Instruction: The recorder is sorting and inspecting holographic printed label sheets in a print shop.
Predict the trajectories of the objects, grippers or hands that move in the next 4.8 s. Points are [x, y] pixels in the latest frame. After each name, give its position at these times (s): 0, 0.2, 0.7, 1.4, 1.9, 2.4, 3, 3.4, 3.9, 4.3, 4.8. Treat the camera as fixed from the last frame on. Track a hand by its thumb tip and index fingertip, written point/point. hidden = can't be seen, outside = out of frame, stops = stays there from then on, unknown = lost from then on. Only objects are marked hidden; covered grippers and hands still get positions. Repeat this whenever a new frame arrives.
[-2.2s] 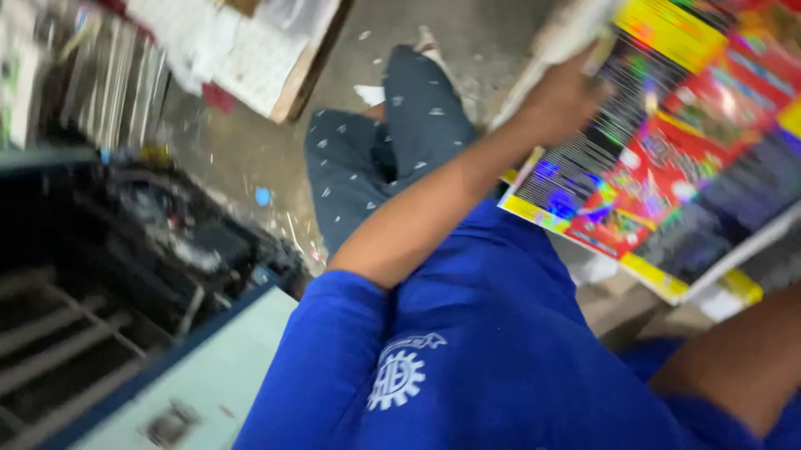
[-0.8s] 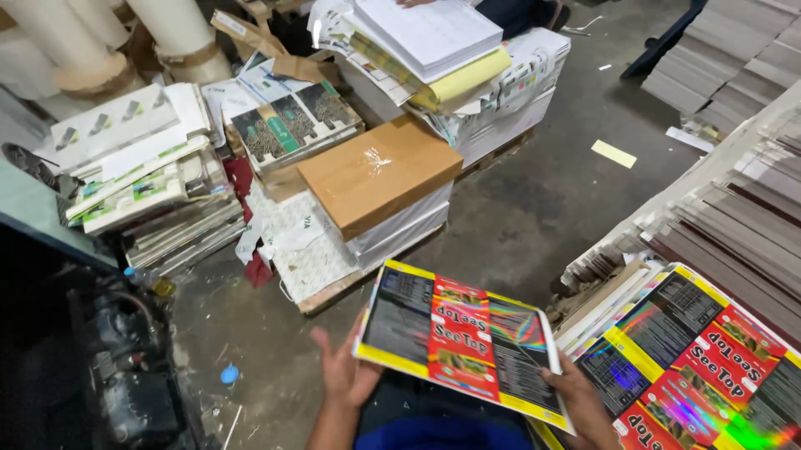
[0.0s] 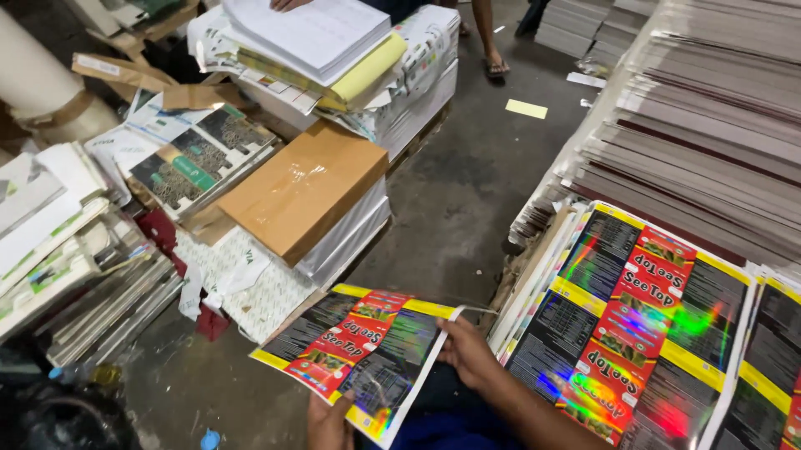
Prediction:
holographic SeeTop label sheet: [353, 344] [341, 308] [289, 142] [291, 191] [278, 185] stops
holographic SeeTop label sheet: [632, 331] [632, 331] [632, 331] [632, 331] [632, 331] [632, 331] [632, 331] [632, 331] [632, 331] [591, 331] [591, 324]
left hand: [351, 392]/[333, 364] [325, 370]/[311, 342] [286, 270]/[265, 252] [283, 279]/[276, 278] [305, 302]/[300, 311] [368, 339]/[340, 316] [366, 337]/[341, 316] [372, 335]/[344, 311] [405, 318]/[402, 304] [485, 316]/[477, 297] [498, 324]/[485, 304]
right hand: [439, 319]/[432, 317] [435, 276]/[428, 275] [384, 193]/[391, 174] [440, 311]/[443, 300] [483, 298]/[488, 278] [526, 307]/[544, 288] [531, 315]/[547, 296] [534, 320]/[552, 299] [610, 324]/[627, 320] [662, 424]/[676, 416] [658, 418]/[672, 436]

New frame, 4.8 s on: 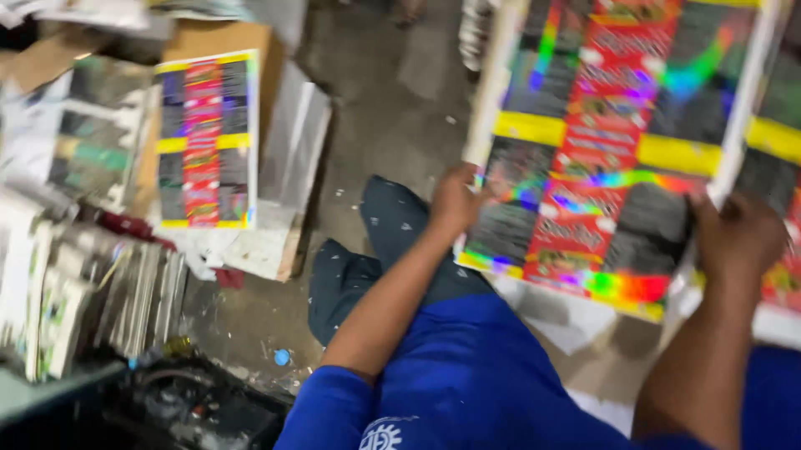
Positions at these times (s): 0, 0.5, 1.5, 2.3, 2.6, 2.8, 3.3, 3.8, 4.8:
holographic SeeTop label sheet: [603, 140] [594, 136] [598, 145] [551, 151] [523, 145] [504, 126] [436, 90] [404, 103] [446, 87]
left hand: [495, 189]/[474, 171] [495, 184]/[474, 168] [494, 180]/[484, 167] [455, 191]/[456, 173] [426, 197]/[422, 160] [400, 177]/[399, 151] [320, 106]/[312, 92] outside unknown
right hand: [696, 211]/[713, 222] [686, 191]/[705, 198] [700, 197]/[714, 198] [656, 180]/[655, 159] [632, 169]/[634, 133] [614, 153]/[615, 113] [558, 95]/[552, 71] [535, 79]/[524, 65] [549, 92]/[542, 73]

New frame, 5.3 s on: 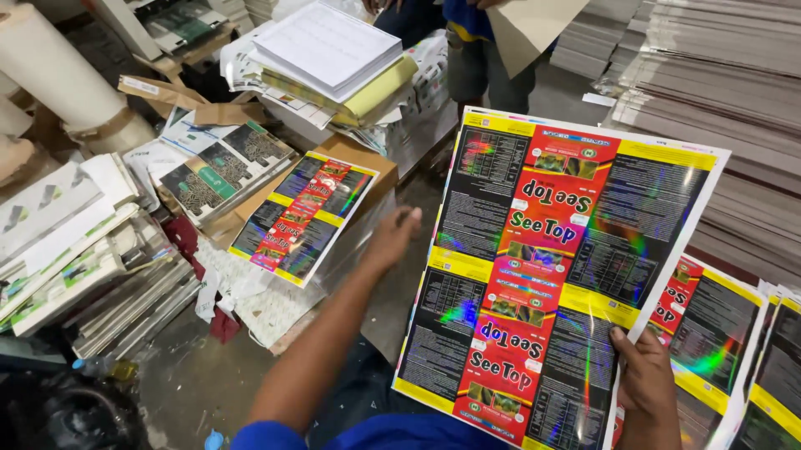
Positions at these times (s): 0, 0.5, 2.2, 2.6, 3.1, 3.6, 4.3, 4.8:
holographic SeeTop label sheet: [528, 285] [523, 286] [495, 281] [480, 281] [492, 251] [501, 303] [515, 268] [526, 252]
left hand: [418, 212]/[414, 212] [440, 257]/[443, 244] unknown
right hand: [616, 332]/[613, 317] [610, 334]/[608, 314] [593, 308]/[591, 287] [576, 298]/[573, 281] [589, 283]/[591, 266] [615, 294]/[621, 288] [621, 309]/[619, 290] [620, 335]/[627, 318]

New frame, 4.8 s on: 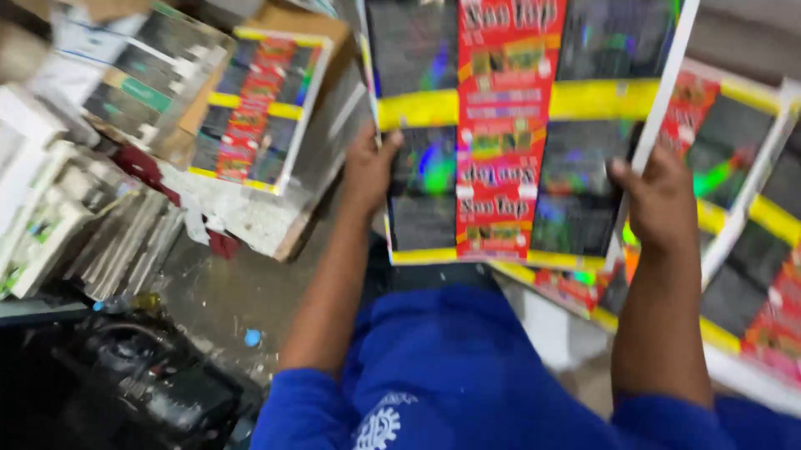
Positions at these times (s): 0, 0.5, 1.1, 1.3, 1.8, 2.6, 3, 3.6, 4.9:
holographic SeeTop label sheet: [504, 106] [535, 202] [546, 189] [547, 189] [535, 172] [519, 144] [516, 143] [519, 136] [683, 231]
left hand: [400, 141]/[400, 123] [440, 138]/[436, 141] [451, 134]/[454, 120] [451, 133]/[455, 119] [446, 135]/[450, 120] [437, 146]/[442, 131] [434, 146]/[439, 130] [433, 145]/[438, 132] [465, 190]/[462, 177]

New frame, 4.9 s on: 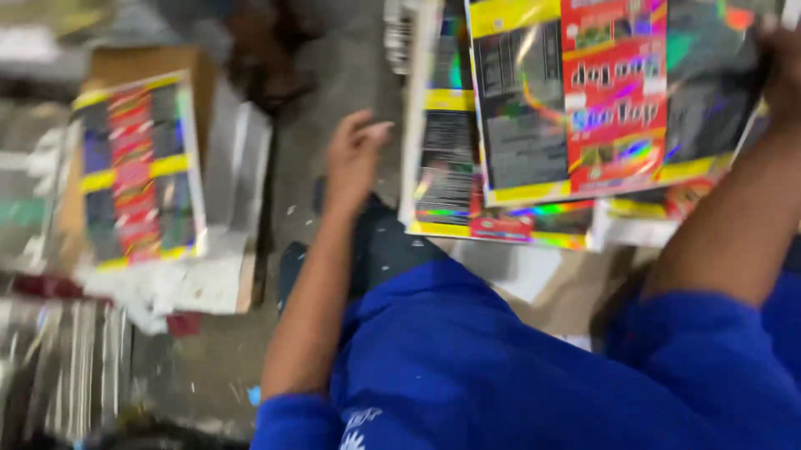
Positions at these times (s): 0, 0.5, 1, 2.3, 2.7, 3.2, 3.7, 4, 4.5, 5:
holographic SeeTop label sheet: [613, 69] [679, 82] [751, 96] [737, 111] stops
holographic SeeTop label sheet: [457, 169] [457, 169] [523, 102] [530, 126] [526, 109] [505, 112] [493, 126] [491, 105] [489, 90] [481, 108]
left hand: [380, 129]/[372, 116] [408, 173]/[396, 161] [435, 186]/[414, 173] [435, 177]/[433, 165] [433, 183]/[432, 169] [407, 162]/[400, 148] [395, 154]/[387, 141] [394, 156]/[386, 144] [391, 158]/[385, 150] [384, 159]/[377, 149]

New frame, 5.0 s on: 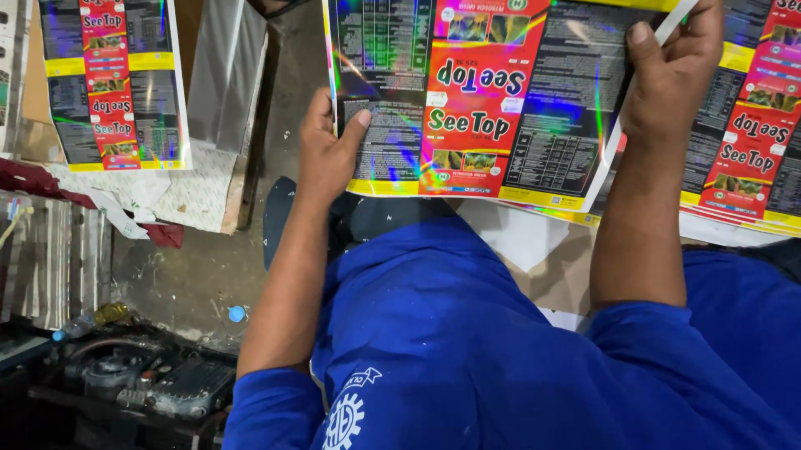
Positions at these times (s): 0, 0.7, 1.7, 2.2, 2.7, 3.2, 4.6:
holographic SeeTop label sheet: [482, 69] [464, 83] outside [365, 53] [91, 88] [72, 85] [102, 31]
holographic SeeTop label sheet: hidden hidden hidden hidden [544, 118] [544, 118] [540, 70]
left hand: [367, 113]/[360, 100] [366, 116]/[357, 98] [358, 110]/[350, 100] [318, 161]/[317, 143] [146, 184]/[134, 171] [71, 136]/[35, 134] [440, 94]/[415, 78]
right hand: [635, 29]/outside [641, 26]/outside [629, 13]/outside [567, 46]/[585, 6] [514, 89]/[513, 73] [523, 132]/[527, 122] [640, 113]/[656, 110]

